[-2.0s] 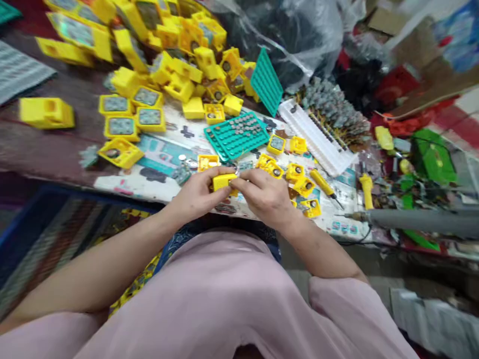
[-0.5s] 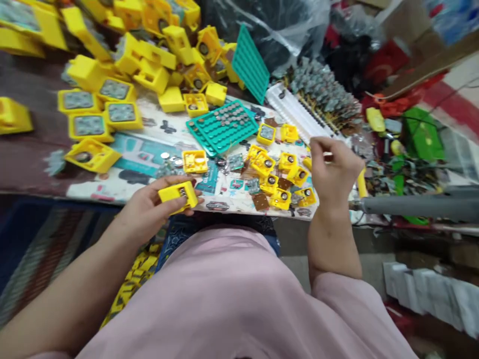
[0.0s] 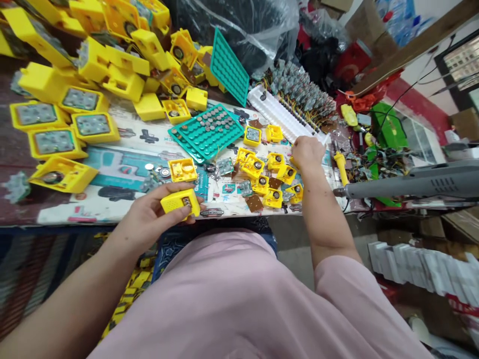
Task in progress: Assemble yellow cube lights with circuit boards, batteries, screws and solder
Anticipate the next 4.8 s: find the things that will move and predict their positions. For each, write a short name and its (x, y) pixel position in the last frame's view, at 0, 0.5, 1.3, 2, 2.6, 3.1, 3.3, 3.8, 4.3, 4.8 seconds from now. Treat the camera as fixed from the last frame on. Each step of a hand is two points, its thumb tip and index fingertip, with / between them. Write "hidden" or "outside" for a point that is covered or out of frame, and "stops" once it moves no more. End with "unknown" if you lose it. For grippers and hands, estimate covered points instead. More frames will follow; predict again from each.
yellow cube light: (180, 203) (185, 193) (187, 194) (196, 193) (213, 196) (214, 196) (213, 200) (213, 209) (205, 199) (204, 191)
small yellow battery cover: hidden hidden hidden (298, 134) (222, 196) (220, 191) (220, 193) (221, 201) (210, 193) (211, 188)
left hand: (198, 201)/(193, 187) (198, 201)/(196, 175) (198, 196)/(195, 181) (205, 201)/(203, 175) (223, 204)/(220, 176) (224, 203)/(221, 176) (224, 206)/(222, 180) (213, 207)/(223, 186) (203, 188)/(214, 183) (203, 188)/(207, 173)

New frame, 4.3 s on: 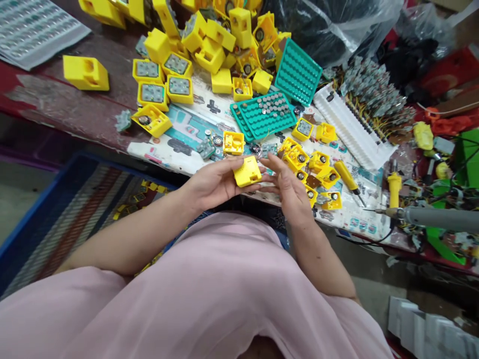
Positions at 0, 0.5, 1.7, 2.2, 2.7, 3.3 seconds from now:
yellow cube light: (247, 172) (247, 164) (260, 184) (259, 185) (256, 171) (254, 172)
small yellow battery cover: (253, 168) (255, 163) hidden hidden (264, 170) (262, 174)
left hand: (249, 160)/(259, 159) (249, 161)/(255, 149) (247, 185)/(264, 175) (245, 184)/(260, 174) (262, 173)/(260, 163) (264, 176)/(262, 170)
right hand: (278, 171)/(264, 154) (261, 182)/(263, 173) (270, 187)/(267, 177) (267, 188)/(265, 176) (276, 172)/(271, 158) (269, 179)/(264, 166)

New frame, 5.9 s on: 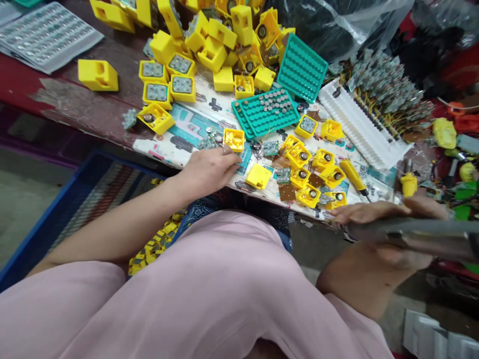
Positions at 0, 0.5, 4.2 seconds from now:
yellow cube light: (234, 140) (234, 140) (198, 100)
gray electric screwdriver: (423, 235) (411, 228) (450, 197)
left hand: (235, 164)/(237, 162) (244, 177)/(249, 176) (184, 74)/(212, 93)
right hand: (372, 261)/(403, 206) (371, 259)/(375, 193) unknown

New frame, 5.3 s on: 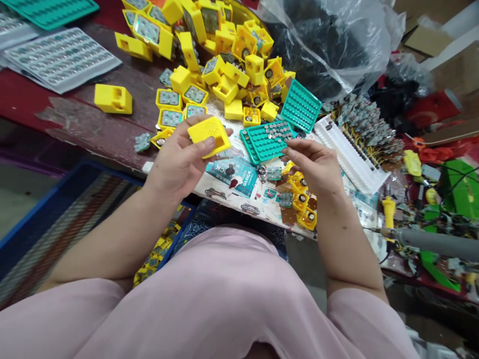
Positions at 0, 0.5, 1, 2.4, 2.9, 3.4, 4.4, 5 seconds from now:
yellow cube light: (209, 137) (221, 167) (234, 179) (232, 170) (235, 173) (232, 171) (238, 176) (229, 178)
silver button battery: (285, 149) (264, 177) (243, 179) hidden hidden hidden hidden hidden
left hand: (221, 140)/(211, 123) (221, 164)/(214, 153) (238, 183)/(225, 172) (236, 169)/(222, 162) (243, 174)/(224, 163) (239, 172)/(232, 158) (248, 180)/(241, 166) (247, 180)/(236, 167)
right hand: (286, 151)/(286, 146) (261, 181)/(263, 176) (247, 183)/(241, 182) (244, 171)/(240, 171) (284, 140)/(280, 139) (270, 139)/(268, 139) (247, 179)/(243, 179) (352, 163)/(344, 162)

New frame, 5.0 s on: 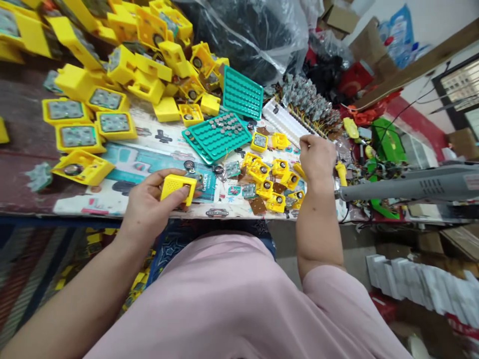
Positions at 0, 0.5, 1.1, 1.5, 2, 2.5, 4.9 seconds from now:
yellow cube light: (179, 189) (184, 184) (144, 195) (136, 204) (128, 212) (121, 214) (196, 204)
gray electric screwdriver: (419, 185) (419, 185) (419, 185) (419, 185) (419, 185) (419, 185) (359, 194)
small yellow battery cover: hidden hidden (225, 173) (204, 173) (198, 178) (199, 179) hidden
left hand: (199, 186)/(185, 174) (197, 182)/(180, 173) (187, 177)/(186, 162) (190, 181)/(187, 166) (191, 182)/(190, 168) (189, 182)/(193, 169) (210, 182)/(208, 178)
right hand: (302, 140)/(297, 141) (286, 140)/(287, 135) (230, 181)/(223, 164) (214, 180)/(203, 174) (208, 191)/(200, 189) (209, 194)/(199, 192) (340, 219)/(322, 173)

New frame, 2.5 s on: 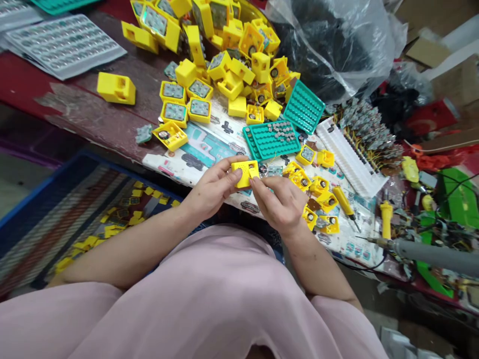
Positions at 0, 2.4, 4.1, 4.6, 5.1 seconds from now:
yellow cube light: (245, 174) (255, 190) hidden hidden (281, 184)
gray electric screwdriver: (442, 256) (438, 244) (427, 135) (442, 150) outside
left hand: (251, 170)/(249, 161) (254, 177)/(251, 173) (266, 175)/(261, 172) (269, 184)/(262, 187) (267, 200)/(260, 200)
right hand: (256, 186)/(251, 182) (401, 256)/(397, 200) (329, 149)/(333, 156) (358, 153)/(322, 164) (362, 187)/(319, 172)

